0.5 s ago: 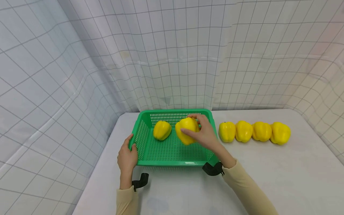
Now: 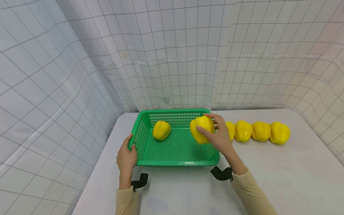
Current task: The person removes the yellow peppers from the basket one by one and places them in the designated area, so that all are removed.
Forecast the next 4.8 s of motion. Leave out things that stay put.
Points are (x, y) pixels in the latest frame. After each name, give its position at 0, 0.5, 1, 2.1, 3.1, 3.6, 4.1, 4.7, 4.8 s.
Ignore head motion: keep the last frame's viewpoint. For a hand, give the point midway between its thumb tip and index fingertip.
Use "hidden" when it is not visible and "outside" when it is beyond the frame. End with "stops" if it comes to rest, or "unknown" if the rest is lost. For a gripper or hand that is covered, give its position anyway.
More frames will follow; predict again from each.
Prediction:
yellow bell pepper: (202, 130) (223, 131) (232, 135) (230, 152) stops
right hand: (196, 122) (217, 122) (227, 127) (227, 143) (230, 143) (230, 143) (231, 142) (235, 135) (233, 133)

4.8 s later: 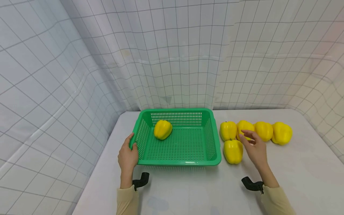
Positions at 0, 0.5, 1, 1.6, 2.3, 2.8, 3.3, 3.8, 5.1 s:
yellow bell pepper: (163, 130) (163, 130) (163, 130) (163, 130) (163, 130) (162, 130) (162, 130) (162, 131) (171, 136)
right hand: (235, 133) (224, 124) (204, 118) (179, 122) (163, 124) (159, 124) (157, 124) (158, 125) (164, 131)

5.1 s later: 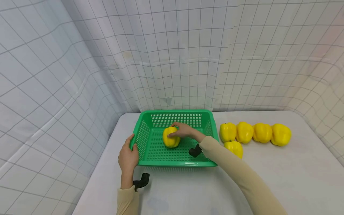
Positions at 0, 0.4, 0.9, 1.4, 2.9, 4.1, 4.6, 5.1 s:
yellow bell pepper: (171, 137) (172, 136) (172, 134) (171, 130) (197, 135) (219, 138) (244, 138) (253, 145)
right hand: (164, 132) (165, 131) (165, 129) (165, 124) (193, 128) (217, 131) (242, 132) (251, 138)

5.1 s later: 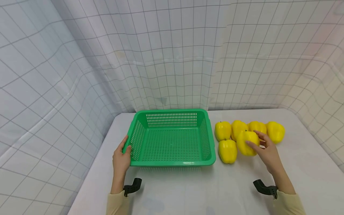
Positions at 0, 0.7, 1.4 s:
right hand: (246, 136) (246, 141) (246, 144)

